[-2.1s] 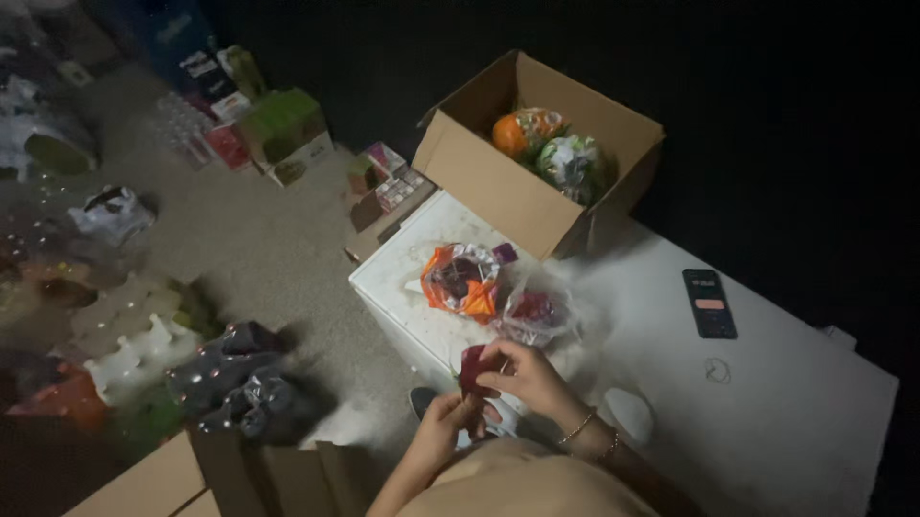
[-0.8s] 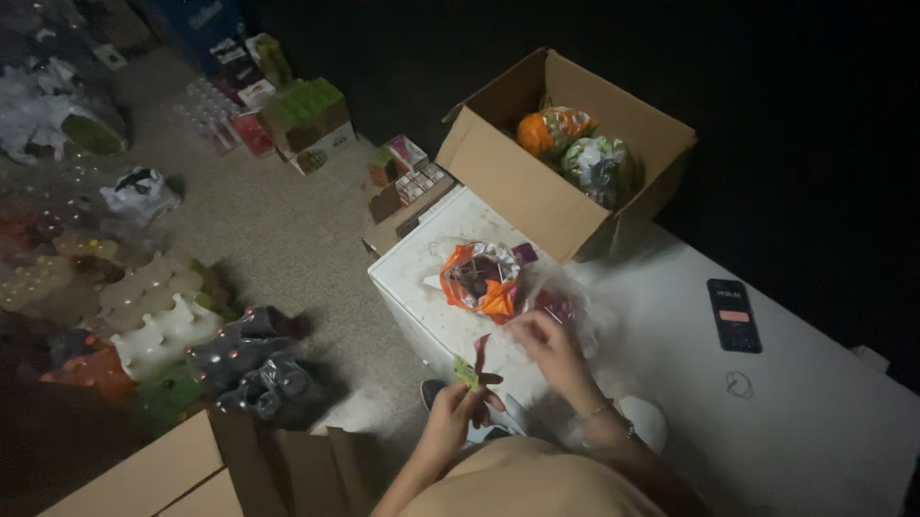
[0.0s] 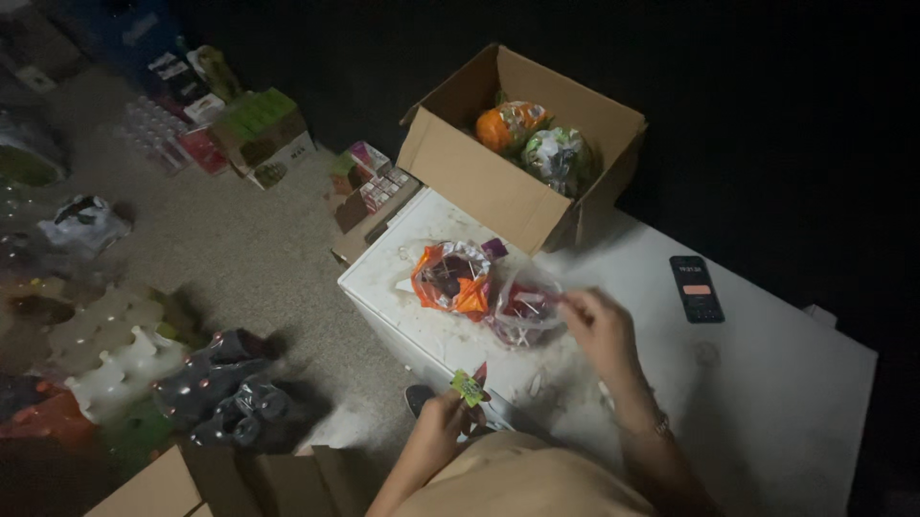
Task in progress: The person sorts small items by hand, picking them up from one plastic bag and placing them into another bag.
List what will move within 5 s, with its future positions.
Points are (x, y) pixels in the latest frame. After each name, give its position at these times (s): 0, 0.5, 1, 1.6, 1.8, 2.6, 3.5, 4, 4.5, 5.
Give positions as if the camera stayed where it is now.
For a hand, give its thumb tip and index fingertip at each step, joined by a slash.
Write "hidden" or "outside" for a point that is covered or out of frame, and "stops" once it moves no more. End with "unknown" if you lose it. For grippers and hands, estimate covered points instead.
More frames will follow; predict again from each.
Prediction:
small bunch of red and green lollipops: (470, 385) (463, 384) (467, 378) (446, 384) (454, 382) (476, 392) hidden hidden hidden hidden
left hand: (470, 398)/(487, 404) (463, 396)/(481, 399) (473, 389)/(484, 405) (449, 398)/(466, 382) (458, 397)/(477, 389) (475, 433)/(473, 428) (468, 411)/(470, 392) (470, 386)/(469, 379) (442, 288)/(448, 275) (458, 289)/(446, 267)
right hand: (563, 308)/(565, 301) (518, 290)/(519, 289) (499, 368)/(476, 336) (546, 321)/(541, 309) (547, 295)/(540, 288) (483, 395)/(488, 394) (515, 266)/(520, 278) (471, 258)/(473, 262) (488, 253)/(478, 243) (532, 299)/(523, 279)

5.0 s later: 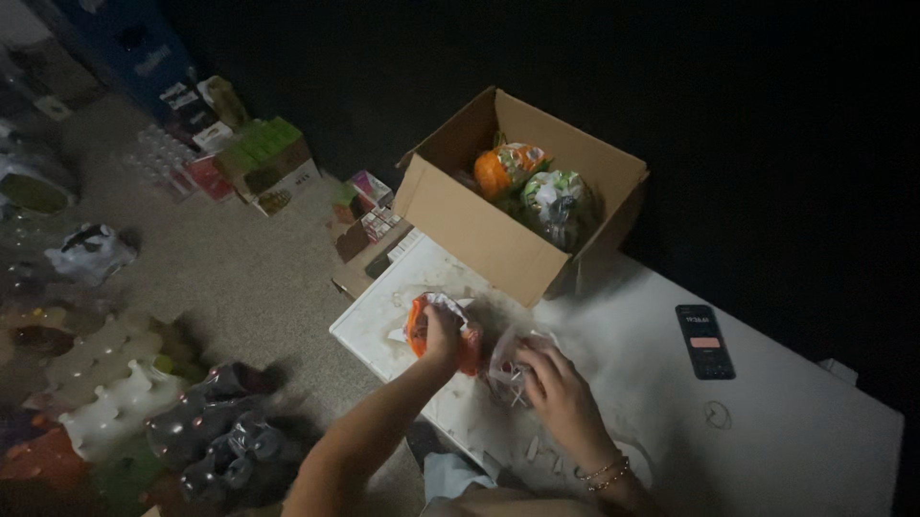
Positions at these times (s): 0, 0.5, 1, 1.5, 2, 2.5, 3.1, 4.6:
bunch of mostly purple lollipops: hidden hidden hidden (445, 315) (476, 359) (486, 423) (451, 406) (419, 405)
left hand: (455, 344)/(443, 320) (456, 339)/(444, 327) (466, 321)/(455, 319) (430, 335)/(419, 332) (467, 368)/(473, 381) (479, 429)/(478, 449) (442, 427)/(443, 428) (421, 414)/(434, 426)
right hand: (527, 377)/(519, 356) (515, 389)/(504, 372) (510, 391)/(503, 374) (522, 389)/(521, 365) (498, 384)/(501, 363) (494, 419)/(495, 404) (557, 352)/(555, 342) (455, 418)/(459, 397)

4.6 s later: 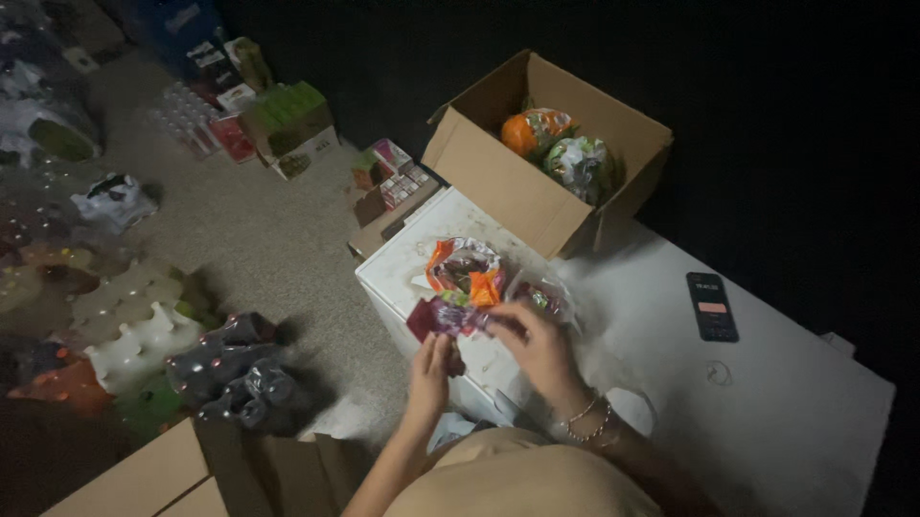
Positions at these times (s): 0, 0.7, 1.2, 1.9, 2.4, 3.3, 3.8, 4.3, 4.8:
bunch of mostly purple lollipops: (447, 320) (464, 323) (509, 337) (608, 347) (609, 338) (573, 309) (580, 330) (602, 329) (568, 332)
left hand: (445, 336)/(457, 348) (465, 339)/(471, 353) (498, 375)/(468, 389) (537, 291)/(538, 283) (531, 322)/(537, 321) (491, 288)/(494, 288) (520, 289)/(514, 294) (536, 292)/(537, 291) (519, 319)/(519, 312)
right hand: (484, 325)/(488, 308) (494, 340)/(492, 283) (494, 340)/(495, 334) (581, 342)/(580, 344) (581, 334)/(577, 339) (557, 317)/(564, 313) (558, 334)/(562, 330) (576, 328)/(574, 336) (542, 337)/(543, 345)

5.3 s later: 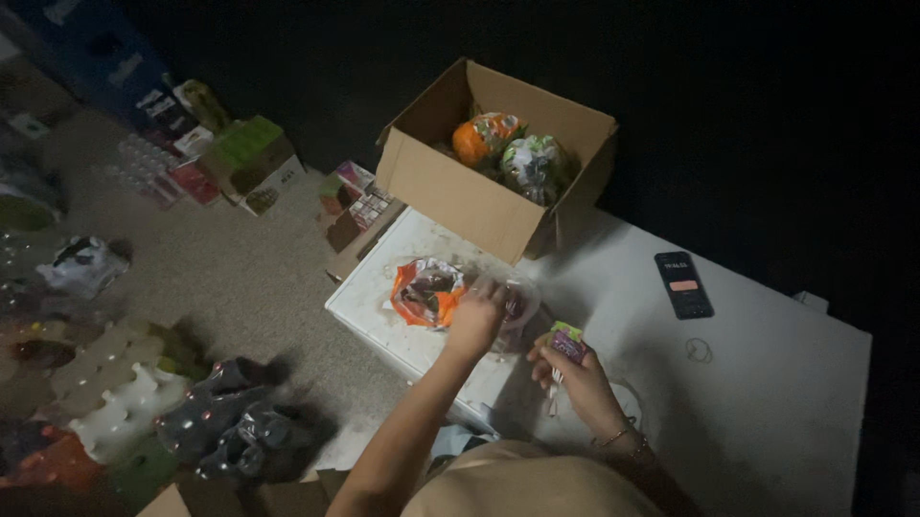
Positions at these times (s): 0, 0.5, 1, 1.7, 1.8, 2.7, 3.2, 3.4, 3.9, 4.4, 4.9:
bunch of mostly purple lollipops: (566, 343) (540, 336) (521, 345) (577, 337) (574, 336) (550, 371) (552, 352) (522, 359) (515, 373) (547, 375) (541, 356)
green wrapped lollipop: hidden hidden hidden hidden hidden hidden hidden (519, 347) (460, 334) hidden hidden
left hand: (502, 306)/(505, 298) (510, 344)/(507, 332) (494, 347)/(488, 341) (485, 299)/(490, 303) (486, 298)/(487, 302) (486, 289)/(476, 290) (527, 331)/(528, 337) (505, 356)/(504, 351) (444, 332)/(434, 337) (488, 282)/(473, 280) (506, 334)/(515, 323)
right hand: (543, 347)/(536, 352) (501, 344)/(509, 340) (502, 359)/(490, 354) (561, 345)/(549, 338) (559, 346)/(550, 335) (530, 380)/(516, 368) (528, 388)/(511, 385) (502, 380)/(494, 374) (495, 378)/(485, 382) (526, 377)/(514, 382) (518, 367)/(522, 384)

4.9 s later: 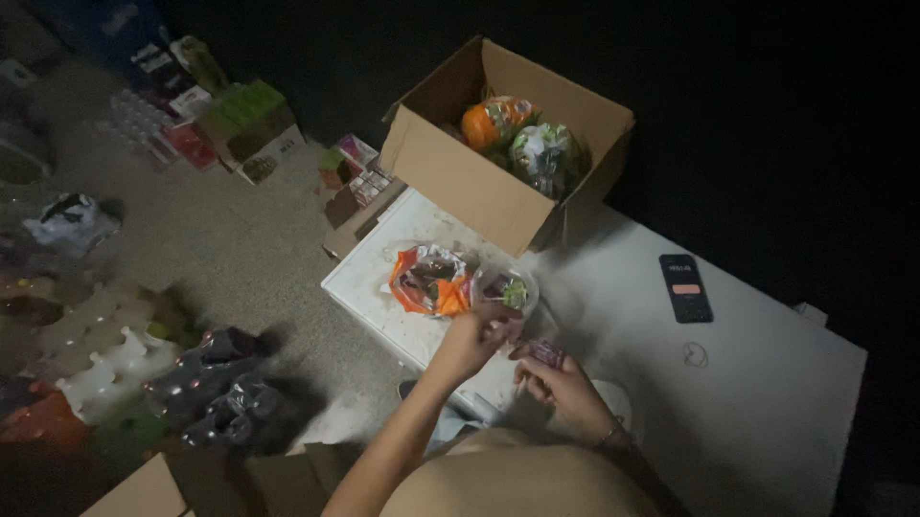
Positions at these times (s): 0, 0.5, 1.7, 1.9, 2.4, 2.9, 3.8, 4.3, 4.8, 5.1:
clear plastic bag: (507, 296) (507, 296) (495, 302) (490, 305) (501, 305) (505, 313) stops
bunch of mostly purple lollipops: (543, 353) (496, 361) (499, 292) hidden hidden hidden hidden hidden hidden hidden
left hand: (508, 328)/(518, 318) (484, 355)/(485, 353) (470, 321)/(481, 317) (470, 318)/(481, 316) (477, 331)/(482, 333) (432, 287)/(435, 274) (467, 315)/(441, 273) (434, 289)/(438, 268) (434, 296)/(433, 265) (427, 281)/(429, 276)
right hand: (519, 363)/(522, 381) (502, 376)/(491, 391) (513, 289)/(515, 290) (492, 287)/(497, 289) (531, 298)/(533, 289) (556, 324)/(559, 320) (510, 370)/(502, 366) (511, 376)/(504, 370) (507, 383)/(502, 375) (509, 387)/(503, 376)

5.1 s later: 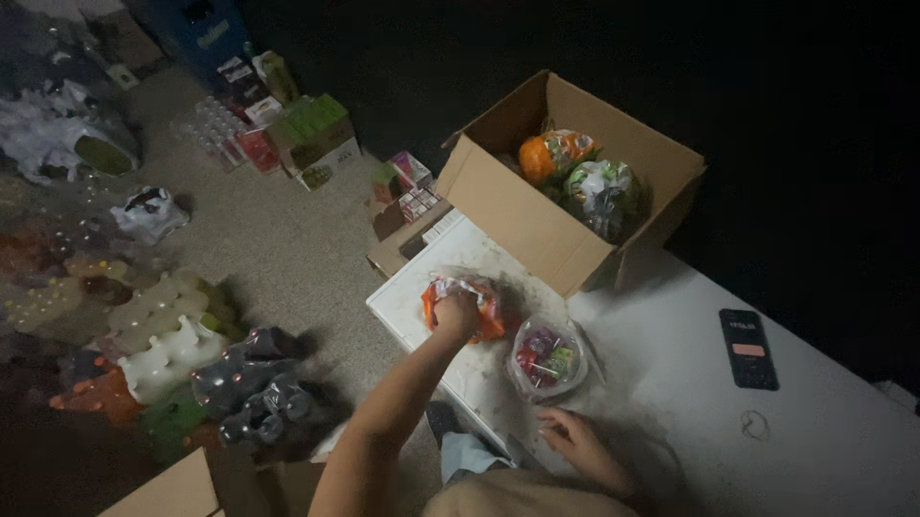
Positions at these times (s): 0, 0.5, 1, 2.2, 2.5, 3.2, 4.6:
orange candy bag: (464, 304) (470, 293) (483, 292) (497, 301) (487, 304) stops
bunch of purple, green and red lollipops: hidden hidden hidden (473, 290) (481, 284) (488, 332) (448, 357)
red and green wrapped lollipops: hidden hidden hidden hidden hidden (557, 343) (510, 334)
left hand: (466, 309)/(468, 303) (487, 315)/(472, 308) (499, 294)/(482, 280) (507, 313)/(478, 288) (456, 293)/(455, 290) (490, 355)/(495, 372) (464, 371)/(467, 388)
right hand: (541, 432)/(535, 419) (537, 437)/(533, 419) (529, 443)/(525, 431) (523, 440)/(518, 435) (530, 440)/(522, 434) (570, 365)/(566, 355) (554, 350)/(549, 345)

